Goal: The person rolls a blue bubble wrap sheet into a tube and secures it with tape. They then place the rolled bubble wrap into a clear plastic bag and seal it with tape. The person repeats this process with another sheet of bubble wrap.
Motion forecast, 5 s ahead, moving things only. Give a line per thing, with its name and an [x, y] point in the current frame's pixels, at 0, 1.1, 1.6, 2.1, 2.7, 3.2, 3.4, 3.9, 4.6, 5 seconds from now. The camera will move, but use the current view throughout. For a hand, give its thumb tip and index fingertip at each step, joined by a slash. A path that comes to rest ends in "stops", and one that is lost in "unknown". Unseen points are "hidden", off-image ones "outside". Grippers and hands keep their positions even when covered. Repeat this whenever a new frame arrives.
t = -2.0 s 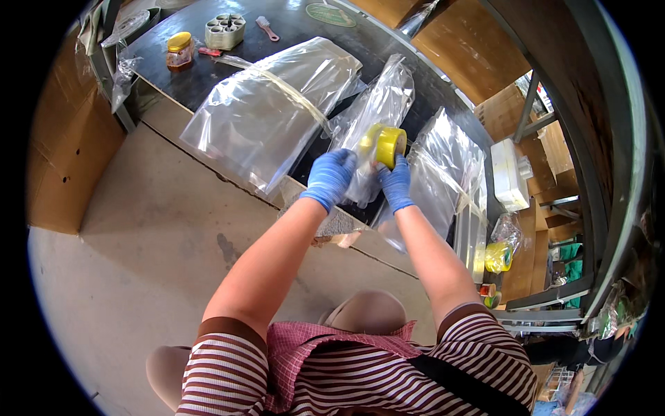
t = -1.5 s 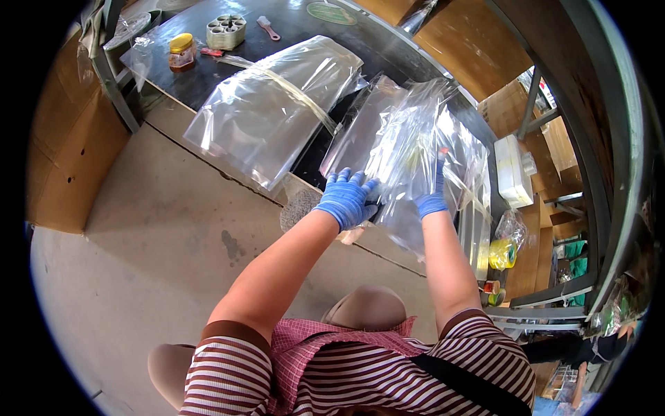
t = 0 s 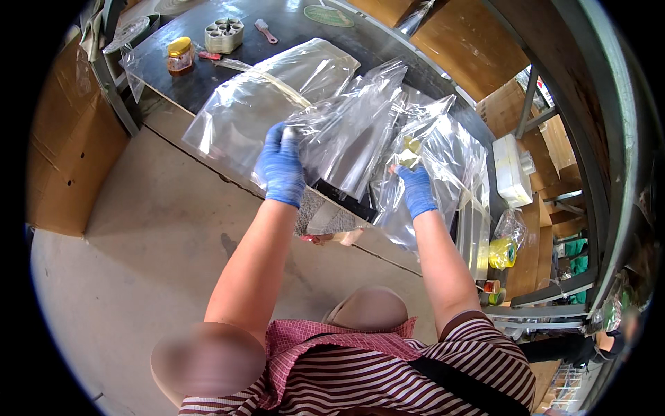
yellow tape roll: [409, 152] [401, 150] [379, 135] [369, 130] [372, 136] [320, 35] [320, 35] hidden hidden hidden
clear plastic bag: [348, 130] [323, 118] [320, 114] [190, 121] [130, 186] hidden hidden hidden hidden hidden
left hand: [296, 129]/[299, 125] [298, 147]/[296, 141] [290, 144]/[291, 145] [178, 156]/[189, 151] [103, 228]/[121, 208] unknown
right hand: [395, 164]/[397, 157] [389, 166]/[393, 158] [369, 156]/[384, 143] [354, 145]/[363, 138] [342, 147]/[347, 152] unknown

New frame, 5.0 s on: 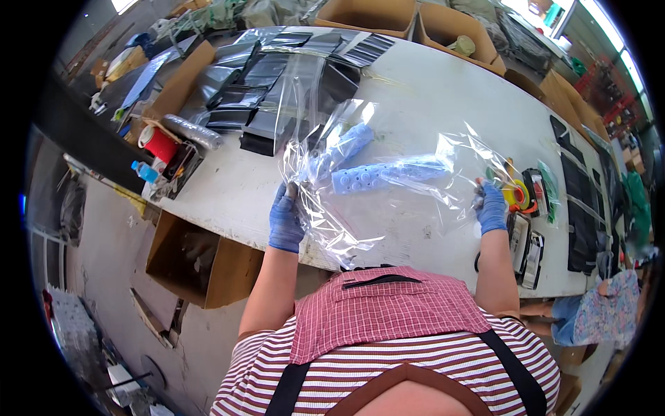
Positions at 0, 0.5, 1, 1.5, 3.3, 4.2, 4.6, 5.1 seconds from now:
clear plastic bag: [379, 182] [374, 173] [380, 158] [381, 154] [444, 211] [397, 187] [353, 161] [327, 178]
crumpled clear plastic scrap: hidden hidden hidden hidden [399, 194] [248, 278] [126, 276] [191, 265]
left hand: [290, 184]/[299, 175] [301, 163]/[312, 157] [319, 167]/[325, 159] [292, 159]/[300, 152] [398, 212]/[395, 170] [245, 266]/[244, 254] [122, 280]/[120, 276] [225, 220]/[231, 210]
right hand: [479, 179]/[476, 179] [466, 185]/[461, 179] [422, 182]/[422, 179] [435, 177]/[432, 180] [407, 222]/[398, 205] [386, 191]/[380, 185] [336, 164]/[338, 164] [313, 183]/[314, 178]

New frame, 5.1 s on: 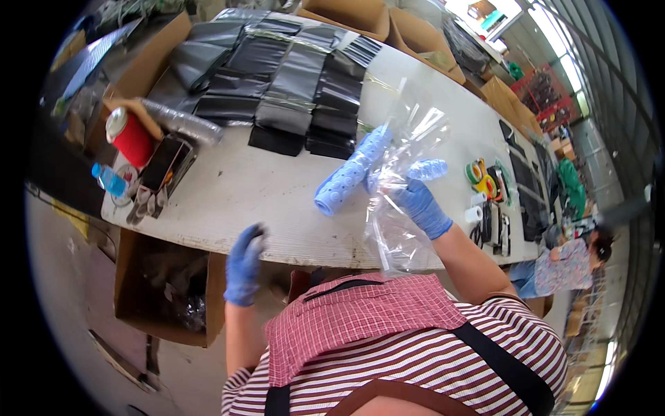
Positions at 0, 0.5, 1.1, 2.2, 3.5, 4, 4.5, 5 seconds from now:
clear plastic bag: [400, 182] [451, 173] [446, 178] [444, 175] [492, 180] [491, 152] [477, 135] [457, 145]
rolled blue bubble sheet: [410, 174] [410, 174] [410, 174] [410, 174] [395, 173] [398, 230] stops
left hand: [259, 240]/[258, 225] [441, 175]/[439, 172] [444, 198]/[441, 172] [412, 172]/[408, 160] [388, 188]/[390, 162] [383, 246]/[381, 218] [448, 188]/[461, 158] [441, 157]/[445, 157]
right hand: [386, 187]/[380, 182] [454, 191]/[444, 183] [452, 182]/[430, 176] [467, 188]/[463, 183] [514, 187]/[510, 185] [507, 157]/[502, 155] [496, 163]/[492, 157] [482, 168]/[480, 163]

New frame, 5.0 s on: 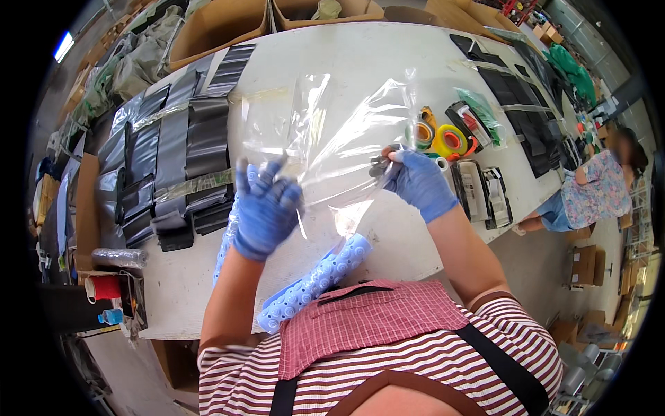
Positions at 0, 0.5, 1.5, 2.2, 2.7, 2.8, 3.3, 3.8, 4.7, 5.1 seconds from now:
clear plastic bag: [332, 146] [334, 183] [330, 191] [331, 186] [335, 183] [342, 169] [346, 188] [330, 195] [333, 189] [330, 196]
left hand: [294, 194]/[294, 196] [322, 194]/[320, 167] [332, 219]/[315, 194] [329, 217]/[313, 194] [323, 221]/[315, 197] [331, 220]/[325, 195] [283, 221]/[287, 215] [272, 228]/[270, 222] [346, 186]/[349, 182] [312, 246]/[305, 227]
right hand: [393, 154]/[386, 149] [365, 170]/[362, 173] [342, 154]/[336, 141] [381, 148]/[382, 136] [397, 173]/[392, 172] [412, 155]/[405, 156] [299, 175]/[296, 178] [335, 211]/[329, 189] [341, 205]/[332, 186] [357, 197]/[326, 194]

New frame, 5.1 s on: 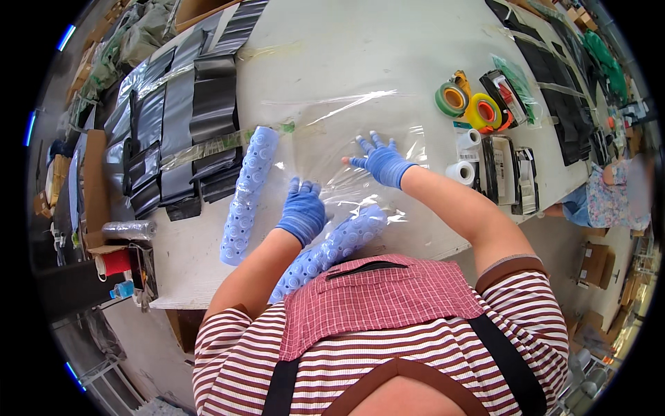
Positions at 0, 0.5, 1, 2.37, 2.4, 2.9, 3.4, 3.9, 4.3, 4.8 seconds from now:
clear plastic bag: [348, 161] [354, 156] [352, 142] hidden hidden hidden [364, 165] [351, 149] [358, 153] [364, 153]
rolled blue bubble sheet: [329, 251] [329, 251] [334, 244] [370, 130] [368, 126] [337, 112] [362, 153] [349, 180] [349, 195] [351, 196]
left hand: [326, 215]/[320, 194] [333, 222]/[334, 191] [334, 206]/[336, 170] unknown
right hand: [378, 163]/[344, 158] [383, 148]/[354, 136] [339, 248]/[321, 239] [397, 166]/[399, 137] [403, 166]/[405, 136] [335, 159]/[335, 130] [405, 175]/[399, 147] [375, 185]/[363, 164] [370, 197]/[355, 173] [404, 244]/[393, 228]

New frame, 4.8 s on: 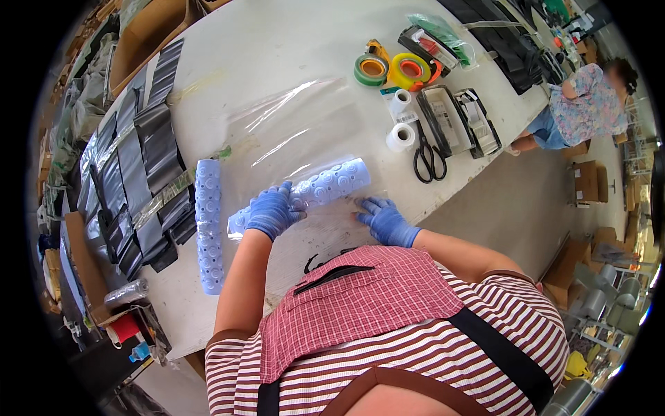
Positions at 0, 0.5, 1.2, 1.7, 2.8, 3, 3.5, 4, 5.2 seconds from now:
clear plastic bag: [301, 151] [296, 162] [299, 177] [292, 177] [294, 180] [295, 175] [295, 174] [299, 170] [288, 178]
rolled blue bubble sheet: [301, 196] [311, 209] [321, 220] [325, 220] [314, 213] [313, 213] [311, 208] [307, 194] [307, 194]
left hand: [304, 212]/[288, 185] [316, 226]/[301, 201] [325, 235]/[306, 212] [296, 222]/[286, 209] [303, 266]/[294, 249] [298, 263]/[296, 257] [279, 233]/[275, 229] [265, 213]/[263, 215] [288, 270]/[292, 259]
right hand: [371, 224]/[354, 212] [379, 222]/[364, 219] [305, 122]/[296, 108] [335, 226]/[311, 204] [326, 221]/[308, 194] [325, 220]/[307, 194] [322, 234]/[304, 215] [350, 238]/[341, 232] [326, 226]/[302, 207]

